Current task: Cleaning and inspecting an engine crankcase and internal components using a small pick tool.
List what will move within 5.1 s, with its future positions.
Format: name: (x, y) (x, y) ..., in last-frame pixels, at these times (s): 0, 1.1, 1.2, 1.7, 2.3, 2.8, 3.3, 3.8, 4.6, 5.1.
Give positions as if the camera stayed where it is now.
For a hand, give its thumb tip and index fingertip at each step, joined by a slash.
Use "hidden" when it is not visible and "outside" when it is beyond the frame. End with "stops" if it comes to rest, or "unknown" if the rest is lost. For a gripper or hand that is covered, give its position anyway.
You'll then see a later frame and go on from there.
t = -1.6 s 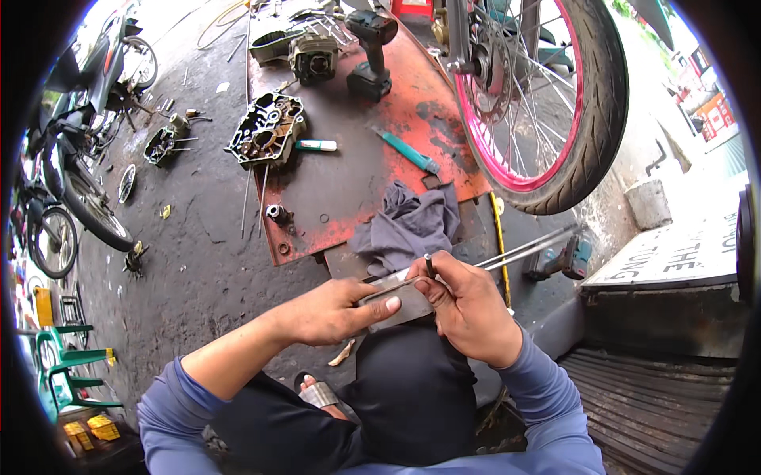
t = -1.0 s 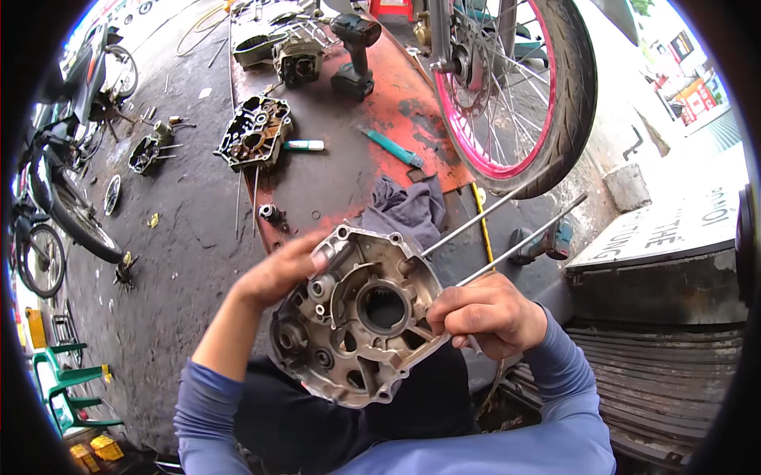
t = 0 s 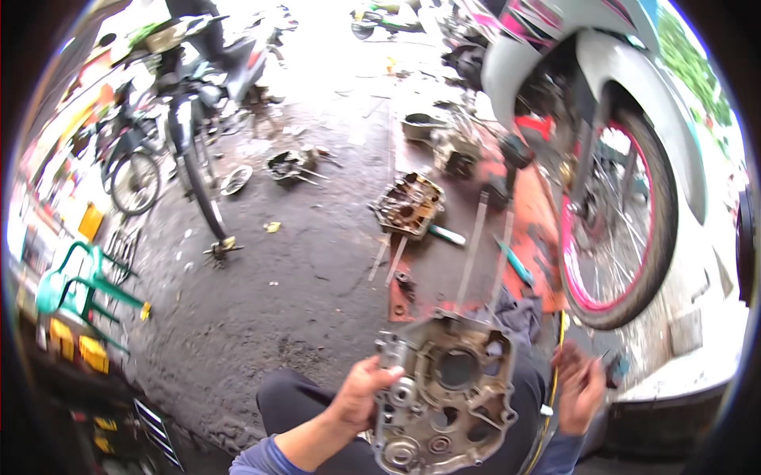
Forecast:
aluminum crankcase half with two long studs: (445, 392) (494, 404) (495, 400) (481, 404) (460, 417) (464, 424) (460, 421) stops
thin metal scraper pick: hidden hidden (508, 321) (529, 375) (515, 389) (482, 386) (480, 391) (479, 390) (484, 393) (474, 396)
left hand: (399, 371)/(406, 361) (445, 373)/(469, 363) (452, 372)/(476, 367) (458, 373)/(476, 372) (427, 380)/(457, 389) (428, 380)/(459, 395) stops
right hand: (596, 357)/(576, 359) (504, 308)/(506, 330) (505, 305)/(506, 321) (515, 372)/(515, 367) (494, 386)/(499, 378) (461, 381)/(462, 377) (456, 389)/(462, 385) (455, 385)/(461, 381) (459, 385)/(466, 383) (452, 391)/(459, 389)

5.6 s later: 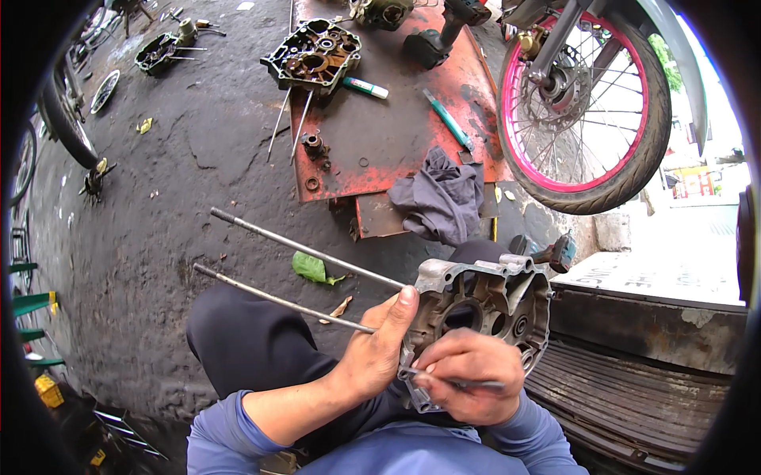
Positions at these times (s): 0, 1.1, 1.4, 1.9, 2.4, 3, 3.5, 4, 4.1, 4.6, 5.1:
aluminum crankcase half with two long studs: (476, 318) (475, 319) (470, 317) (470, 319) (463, 315) (468, 320) (471, 322) (471, 319) (472, 320) (479, 302) (480, 314)
thin metal scraper pick: (454, 380) (453, 383) (450, 387) (454, 399) (442, 392) (447, 401) (441, 403) (433, 396) (438, 399) (485, 342) (529, 306)
left hand: (408, 283)/(439, 315) (415, 279)/(445, 310) (414, 278)/(446, 304) (414, 275)/(452, 295) (416, 272)/(446, 292) (416, 277)/(448, 299) (412, 279)/(442, 302) (415, 283)/(449, 296) (414, 281)/(447, 296) (444, 285)/(456, 287) (437, 303)/(446, 298)
right hand: (419, 377)/(430, 370) (415, 379)/(428, 370) (409, 382)/(423, 373) (416, 397)/(423, 387) (422, 397)/(423, 388) (423, 398)/(442, 395) (414, 403)/(433, 397) (414, 403)/(434, 395) (418, 404)/(436, 396) (464, 352)/(477, 328) (515, 310)/(503, 279)

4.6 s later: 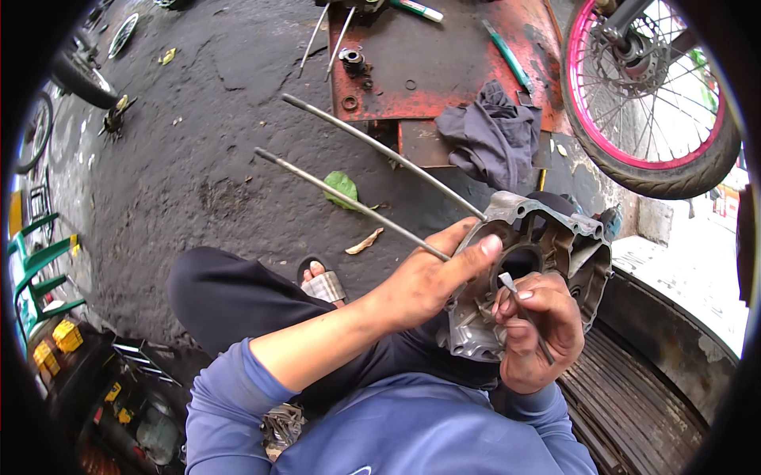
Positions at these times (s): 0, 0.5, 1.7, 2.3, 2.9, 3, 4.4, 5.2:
aluminum crankcase half with two long studs: (526, 264) (520, 275) (543, 243) (519, 261) (525, 287) (525, 285) (532, 279) (536, 277)
thin metal scraper pick: (527, 317) (583, 286) hidden (610, 297) (506, 354) (506, 352) (506, 361) (505, 358)
left hand: (492, 237)/(502, 240) (477, 254)/(486, 248) (391, 302)/(385, 268) (464, 252)/(485, 195) (460, 280)/(481, 237) (461, 278)/(480, 238) (481, 269)/(505, 251) (478, 267)/(501, 244)
right hand: (501, 323)/(522, 298) (569, 288)/(560, 245) (584, 175)/(570, 176) (579, 283)/(594, 269) (450, 357)/(471, 335) (450, 357)/(470, 333) (457, 341)/(479, 331) (459, 336)/(480, 325)

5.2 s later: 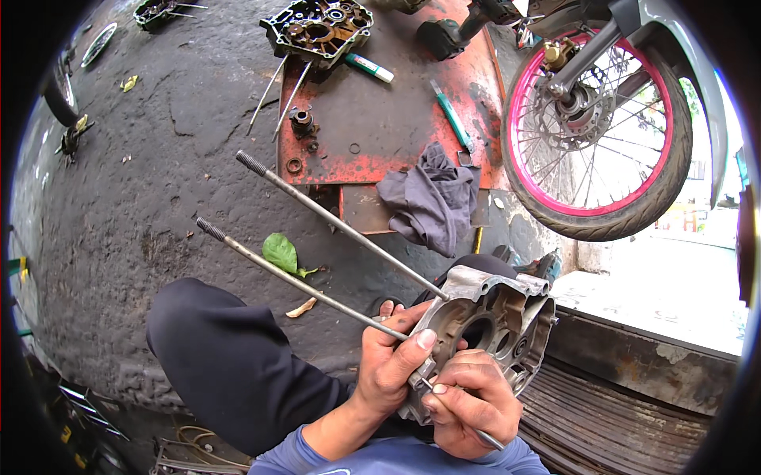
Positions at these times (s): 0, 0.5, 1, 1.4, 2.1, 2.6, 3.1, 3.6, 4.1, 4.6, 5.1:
thin metal scraper pick: (463, 417) (463, 416) (463, 420) (442, 436) (459, 406) (478, 401) (478, 392) (470, 405) stops
right hand: (413, 401)/(434, 392) (414, 404)/(433, 393) (415, 405)/(437, 395) (407, 420)/(420, 414) (428, 407)/(442, 405) (438, 405)/(441, 399) (439, 392)/(467, 382) (430, 403)/(456, 396) (432, 402)/(455, 397) (431, 400)/(456, 396) (426, 396)/(453, 398)

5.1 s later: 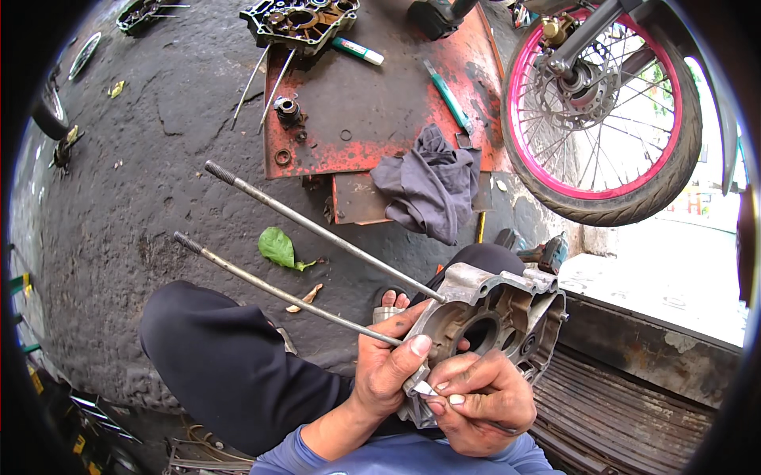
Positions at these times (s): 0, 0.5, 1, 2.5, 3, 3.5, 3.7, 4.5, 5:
thin metal scraper pick: (466, 407) (458, 415) (462, 414) (479, 409) (469, 419) (450, 416) stops
right hand: (424, 400)/(452, 403) (423, 406)/(447, 408) (423, 406)/(445, 406) (434, 428)/(460, 396) (429, 412)/(439, 401) (423, 411)/(434, 405) stops

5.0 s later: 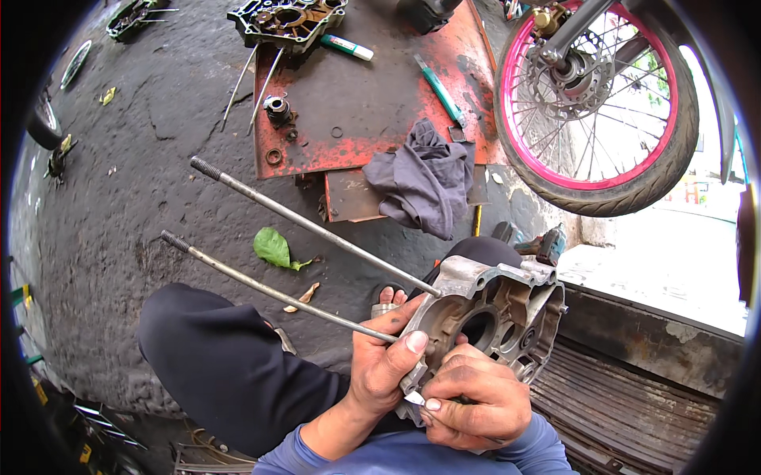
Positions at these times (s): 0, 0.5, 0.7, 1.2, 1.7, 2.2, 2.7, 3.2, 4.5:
thin metal scraper pick: (447, 417) (452, 413) (448, 413) (452, 417) (452, 418) (451, 420) (451, 420) (462, 407) hidden
right hand: (421, 411)/(431, 407) (423, 409)/(437, 405) (421, 404)/(436, 404) (418, 407)/(436, 403) (417, 409)/(432, 402) (414, 409)/(430, 404) (415, 412)/(430, 405) (424, 394)/(441, 387) (433, 402)/(440, 392)

